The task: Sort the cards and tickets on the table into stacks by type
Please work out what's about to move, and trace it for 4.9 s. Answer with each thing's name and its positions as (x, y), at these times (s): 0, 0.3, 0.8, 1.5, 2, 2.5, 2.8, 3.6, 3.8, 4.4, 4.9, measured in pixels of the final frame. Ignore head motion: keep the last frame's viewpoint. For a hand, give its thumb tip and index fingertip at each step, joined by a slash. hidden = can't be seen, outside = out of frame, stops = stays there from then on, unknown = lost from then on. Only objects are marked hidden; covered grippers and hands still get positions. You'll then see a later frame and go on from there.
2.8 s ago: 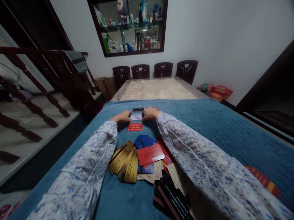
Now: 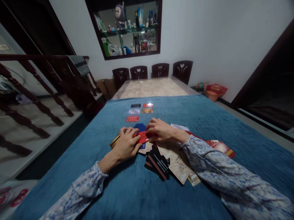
red card with gold emblem: (143, 137) (143, 137) (143, 137) (144, 136) (142, 134) (141, 133) (142, 132) (141, 130) (141, 129) (145, 121) (146, 113)
left hand: (141, 143)/(141, 140) (141, 143)/(142, 144) (142, 144)/(142, 144) (141, 143)/(141, 144) (135, 135)/(140, 133) (133, 134)/(139, 129) (134, 134)/(139, 128) (134, 137)/(137, 125) (134, 136)/(137, 125) (139, 127)/(141, 118) (140, 119)/(142, 113)
right hand: (148, 140)/(145, 136) (149, 141)/(148, 138) (149, 140)/(148, 139) (149, 138)/(152, 140) (147, 129)/(147, 130) (148, 129)/(144, 127) (148, 131)/(143, 127) (147, 135)/(143, 124) (149, 134)/(144, 123) (152, 126)/(149, 118) (152, 118)/(151, 113)

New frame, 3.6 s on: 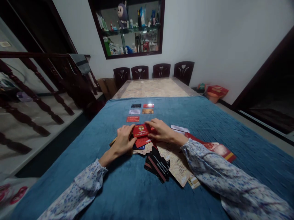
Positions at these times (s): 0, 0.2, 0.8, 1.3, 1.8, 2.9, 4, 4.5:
red card with gold emblem: (141, 130) (141, 129) (145, 121) (147, 113) (147, 107) stops
left hand: (134, 137)/(137, 126) (135, 136)/(137, 125) (139, 127)/(141, 119) (141, 119)/(143, 113) (142, 113)/(143, 109) (143, 108)/(144, 108) (143, 109)/(145, 107) (142, 107)/(145, 105)
right hand: (148, 135)/(143, 124) (149, 135)/(145, 123) (152, 127)/(149, 119) (152, 119)/(152, 114) (152, 112)/(151, 108) (152, 108)/(152, 106) stops

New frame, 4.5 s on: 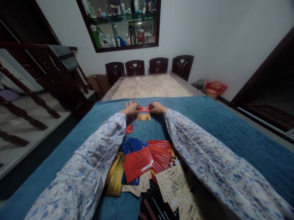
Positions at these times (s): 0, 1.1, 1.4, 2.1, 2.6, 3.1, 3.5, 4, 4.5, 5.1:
red card with white strip: (138, 164) (138, 164) (138, 164) (135, 166) (151, 154) (188, 159) (192, 168) stops
blue card with white text: (131, 181) (131, 181) (131, 181) (131, 181) (145, 164) (146, 163) (148, 162) (144, 162) (144, 159) (142, 159)
left hand: (137, 111)/(140, 108) (130, 126)/(134, 122) (129, 133)/(134, 128) (128, 143)/(133, 138) (132, 155)/(137, 151) (144, 170)/(148, 159) (144, 168)/(149, 160) (135, 165)/(143, 163) (137, 166)/(141, 163) (133, 157)/(142, 150)
right hand: (150, 111)/(149, 109) (147, 123)/(143, 121) (142, 139)/(138, 136) (133, 172)/(126, 156) (150, 157)/(147, 144) (170, 155)/(172, 143) (158, 147)/(149, 141) (156, 154)/(141, 150) (152, 151)/(144, 146) (142, 169)/(139, 152)

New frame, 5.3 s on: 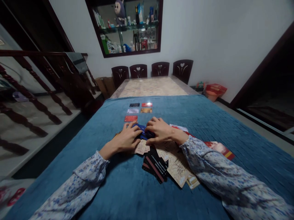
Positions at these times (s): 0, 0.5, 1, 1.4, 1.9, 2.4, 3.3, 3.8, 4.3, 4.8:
blue card with white text: (144, 134) (145, 132) (145, 133) (146, 130) (144, 129) (143, 128) (142, 127) (145, 119) stops
left hand: (139, 139)/(142, 137) (140, 138)/(144, 138) (141, 140)/(147, 139) (142, 135)/(143, 137) (135, 128)/(141, 126) (134, 133)/(141, 125) (136, 132)/(140, 122) (138, 124)/(142, 116) (139, 121)/(142, 115) (139, 122)/(141, 119)
right hand: (145, 142)/(145, 133) (151, 141)/(146, 133) (156, 139)/(150, 133) (156, 134)/(152, 132) (152, 127)/(147, 124) (152, 126)/(148, 122) (150, 131)/(147, 122) (151, 124)/(149, 116) stops

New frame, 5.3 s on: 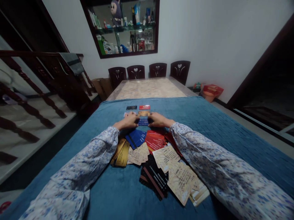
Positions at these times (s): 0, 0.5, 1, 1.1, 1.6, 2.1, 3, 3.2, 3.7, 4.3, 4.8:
blue card with white text: (143, 121) (143, 122) (143, 122) (143, 122) (141, 123) (141, 124) (140, 131) stops
left hand: (137, 126)/(138, 124) (136, 126)/(139, 124) (136, 126)/(138, 123) (136, 126)/(138, 123) (134, 125)/(138, 123) (131, 127)/(135, 125) (125, 135)/(134, 131) (122, 138)/(134, 134) (128, 140)/(136, 137) (133, 142)/(138, 137) (131, 136)/(137, 136)
right hand: (149, 126)/(148, 122) (149, 126)/(149, 122) (149, 126)/(149, 122) (149, 126)/(149, 122) (148, 126)/(149, 122) (148, 125)/(147, 120) (140, 140)/(138, 134) (136, 148)/(135, 141) (139, 148)/(139, 139) (142, 144)/(143, 139) (146, 135)/(145, 137)

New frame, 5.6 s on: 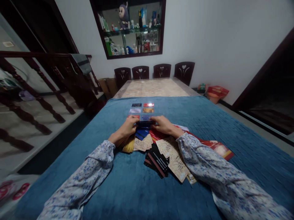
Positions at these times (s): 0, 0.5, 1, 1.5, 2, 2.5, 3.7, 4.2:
blue card with white text: (144, 123) (144, 121) (145, 121) (145, 120) (146, 117) stops
left hand: (136, 126)/(142, 123) (135, 125)/(142, 118) (136, 124)/(141, 118) (137, 126)/(142, 116) (140, 121)/(143, 113) (141, 120)/(145, 114) (141, 120)/(144, 117) (142, 120)/(143, 118)
right hand: (153, 126)/(149, 123) (152, 125)/(147, 117) (152, 125)/(147, 118) (151, 125)/(149, 117) (152, 122)/(150, 114) (152, 120)/(151, 114) stops

